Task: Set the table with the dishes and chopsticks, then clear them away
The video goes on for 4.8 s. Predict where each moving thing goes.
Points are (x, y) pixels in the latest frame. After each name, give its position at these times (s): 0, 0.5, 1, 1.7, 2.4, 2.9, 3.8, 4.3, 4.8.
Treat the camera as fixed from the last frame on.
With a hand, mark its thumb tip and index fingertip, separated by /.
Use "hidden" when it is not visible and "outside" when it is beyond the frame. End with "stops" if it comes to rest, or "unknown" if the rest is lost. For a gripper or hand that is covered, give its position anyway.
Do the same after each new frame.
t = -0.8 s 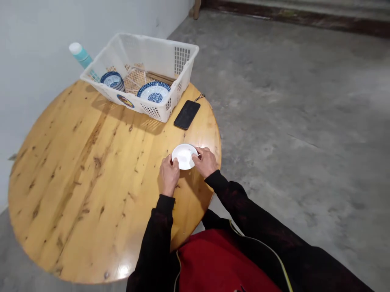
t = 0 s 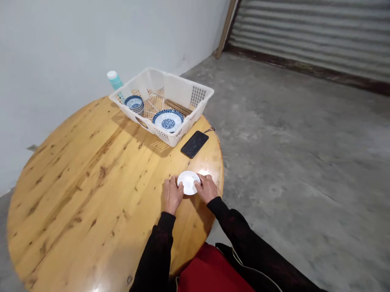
small white dish: (188, 182) (182, 197) (172, 249) (266, 216) (256, 157) (214, 96) (152, 100) (149, 104) hidden
right hand: (196, 183)/(196, 176) (186, 192)/(186, 190) (176, 242)/(172, 233) (262, 212)/(252, 202) (253, 154)/(241, 156) (211, 101)/(201, 105) (153, 101)/(153, 100) (152, 104)/(150, 103) unknown

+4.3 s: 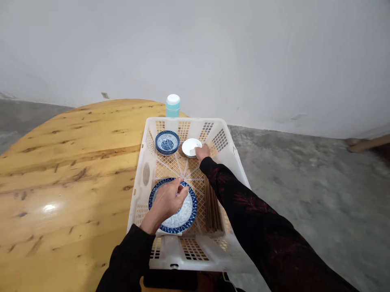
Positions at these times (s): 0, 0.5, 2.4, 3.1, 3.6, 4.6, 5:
left hand: (186, 187)/(186, 181) (187, 190)/(187, 183) (183, 188)/(182, 182) (103, 213)/(116, 201) outside (147, 285)/(143, 255) (149, 282)/(144, 253)

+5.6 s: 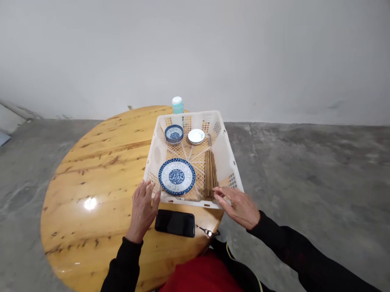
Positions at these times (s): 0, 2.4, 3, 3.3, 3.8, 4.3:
teal bottle with white cap: (177, 106) hidden (147, 176) (138, 200) outside hidden
left hand: (157, 193)/(155, 185) (156, 182)/(153, 172) (172, 205)/(159, 173) (154, 234)/(143, 194) outside/(148, 255) unknown

